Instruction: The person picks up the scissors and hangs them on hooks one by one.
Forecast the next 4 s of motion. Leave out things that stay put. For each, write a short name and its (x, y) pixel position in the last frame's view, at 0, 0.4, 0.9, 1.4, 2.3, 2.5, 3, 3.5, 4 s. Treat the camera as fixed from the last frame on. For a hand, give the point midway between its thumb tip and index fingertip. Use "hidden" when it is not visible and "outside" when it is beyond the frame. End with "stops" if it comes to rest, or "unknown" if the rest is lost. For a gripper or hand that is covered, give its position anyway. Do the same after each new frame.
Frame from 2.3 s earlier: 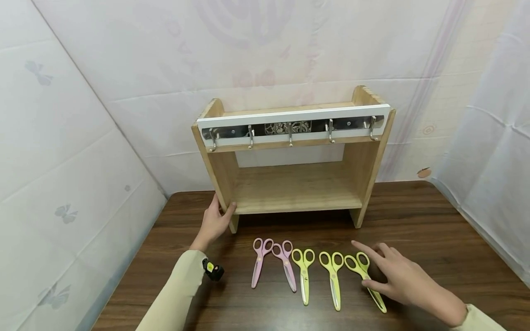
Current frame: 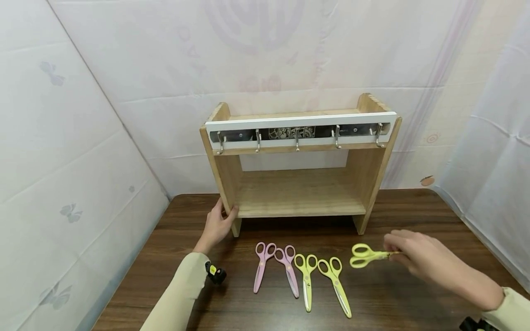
yellow scissors: (372, 256) (376, 213) (377, 177) (381, 163) (377, 164) (376, 164) (372, 166) stops
right hand: (384, 259) (387, 216) (385, 188) (385, 176) (380, 177) (377, 178) (371, 183) stops

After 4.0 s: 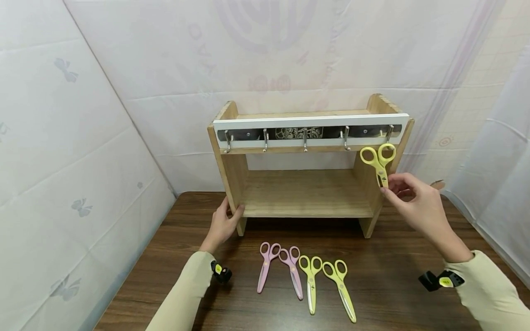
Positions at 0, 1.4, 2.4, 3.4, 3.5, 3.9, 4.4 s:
yellow scissors: (340, 286) (340, 286) (342, 286) (342, 285) (343, 283) (345, 279) (346, 267)
right hand: (380, 187) (340, 264) (332, 291) (353, 294) (355, 291) (356, 289) (358, 272)

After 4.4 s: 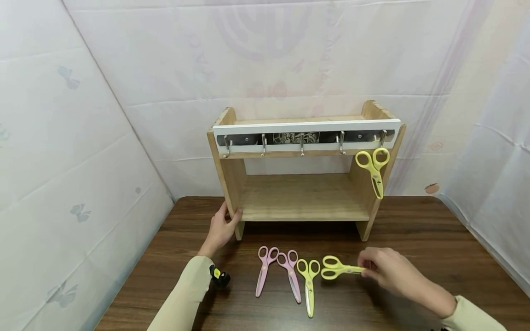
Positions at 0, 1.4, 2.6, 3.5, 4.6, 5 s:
yellow scissors: (343, 268) (343, 167) (339, 173) stops
right hand: (355, 274) (348, 188) (340, 193) (337, 192) (341, 204) (321, 244)

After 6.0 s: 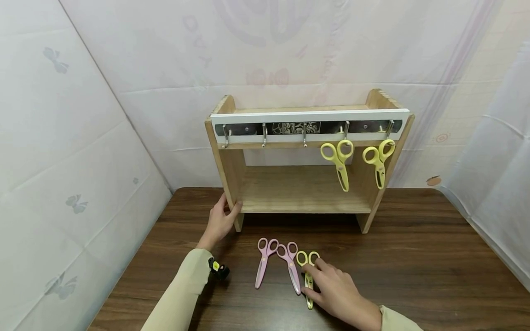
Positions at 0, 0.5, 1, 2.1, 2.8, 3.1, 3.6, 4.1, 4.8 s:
yellow scissors: (308, 276) (317, 276) (327, 271) (327, 262) (325, 245) (323, 219) (322, 188) (312, 170) (305, 167)
right hand: (294, 283) (309, 284) (336, 285) (337, 277) (336, 255) (336, 228) (332, 201) (318, 187) (310, 185)

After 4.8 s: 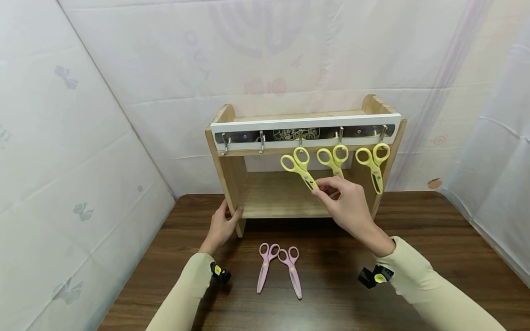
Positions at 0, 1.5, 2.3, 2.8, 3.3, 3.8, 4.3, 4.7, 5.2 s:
right hand: (307, 189) (306, 190) (302, 190) (304, 194) (295, 228) (282, 261) (284, 282) (285, 284) (294, 282)

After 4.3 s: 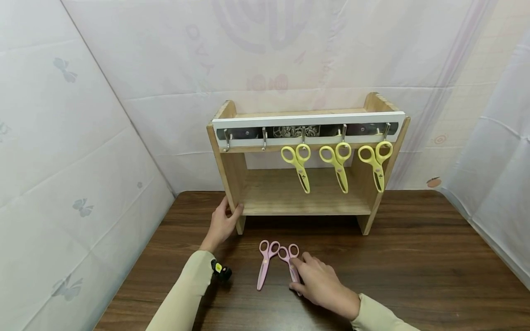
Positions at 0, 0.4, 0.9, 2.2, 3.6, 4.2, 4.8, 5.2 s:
pink scissors: (291, 265) (292, 265) (293, 268) (297, 268) (281, 204) (269, 170) stops
right hand: (284, 279) (285, 282) (294, 279) (306, 278) (293, 211) (276, 190) (270, 191) (271, 190)

